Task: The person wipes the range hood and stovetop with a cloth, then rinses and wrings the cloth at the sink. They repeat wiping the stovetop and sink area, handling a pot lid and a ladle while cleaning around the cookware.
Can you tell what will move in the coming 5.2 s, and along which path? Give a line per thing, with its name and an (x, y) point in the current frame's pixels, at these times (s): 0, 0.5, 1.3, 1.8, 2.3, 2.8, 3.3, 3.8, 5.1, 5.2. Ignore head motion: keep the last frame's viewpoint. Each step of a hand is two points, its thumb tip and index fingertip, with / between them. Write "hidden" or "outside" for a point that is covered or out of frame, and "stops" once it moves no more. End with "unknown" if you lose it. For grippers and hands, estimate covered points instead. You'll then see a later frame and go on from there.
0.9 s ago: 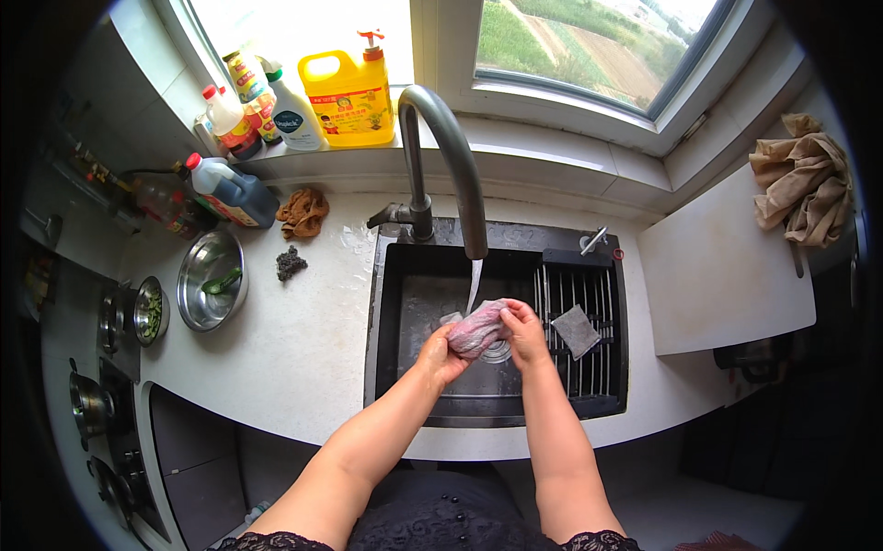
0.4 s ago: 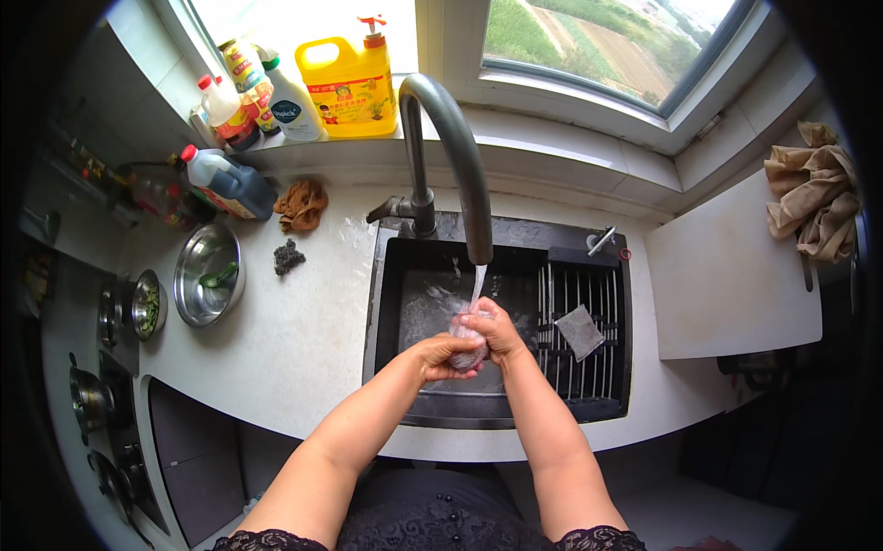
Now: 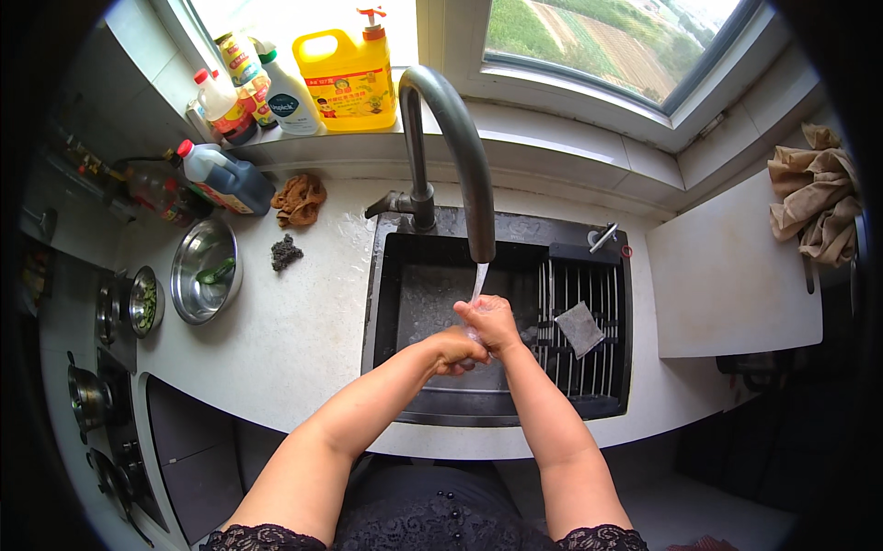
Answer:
pink-grey cloth: (472, 340) (466, 328) (457, 310) (470, 301) (465, 322) (465, 316) (460, 310) (469, 314) (480, 315) (476, 310)
left hand: (488, 361)/(485, 351) (485, 349)/(478, 343) (457, 313)/(459, 307) (454, 310)/(439, 312) (456, 303)/(446, 304) (469, 345)/(469, 325) (429, 295)/(426, 290) (424, 292)/(421, 288) (407, 266)/(391, 251) (391, 228)/(358, 214)
right hand: (456, 306)/(465, 314) (469, 309)/(475, 319) (477, 305)/(483, 308) (479, 313)/(476, 301) (475, 317)/(476, 306) (478, 298)/(467, 297) (491, 320)/(478, 306) (520, 312)/(507, 300) (483, 310)/(488, 282) (479, 311)/(483, 281)

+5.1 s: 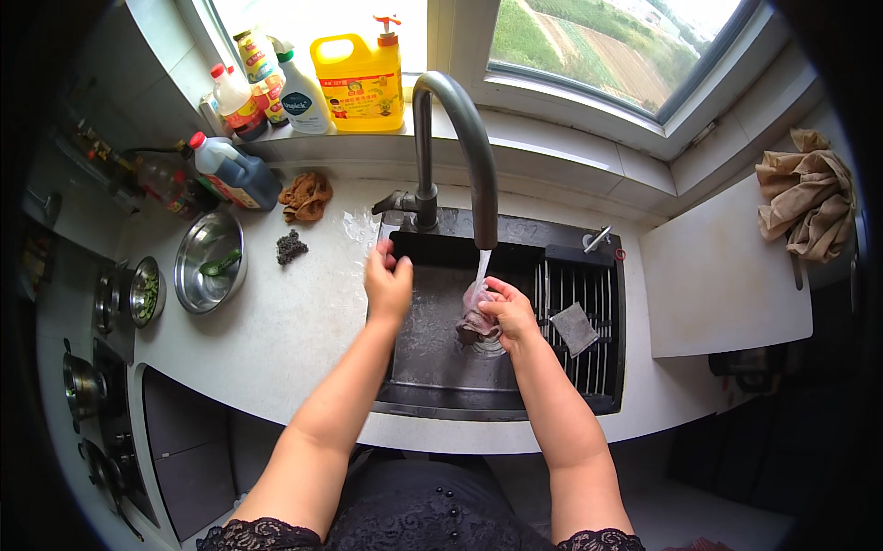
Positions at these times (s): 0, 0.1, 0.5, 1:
pink-grey cloth: (477, 311) (473, 306) (465, 314) (458, 351)
left hand: (409, 262)/(394, 247) (394, 226)/(362, 212) (419, 246)/(401, 241) (444, 337)/(460, 335)
right hand: (481, 306)/(485, 280) (476, 307)/(480, 279) (478, 321)/(480, 287) (481, 330)/(462, 330)

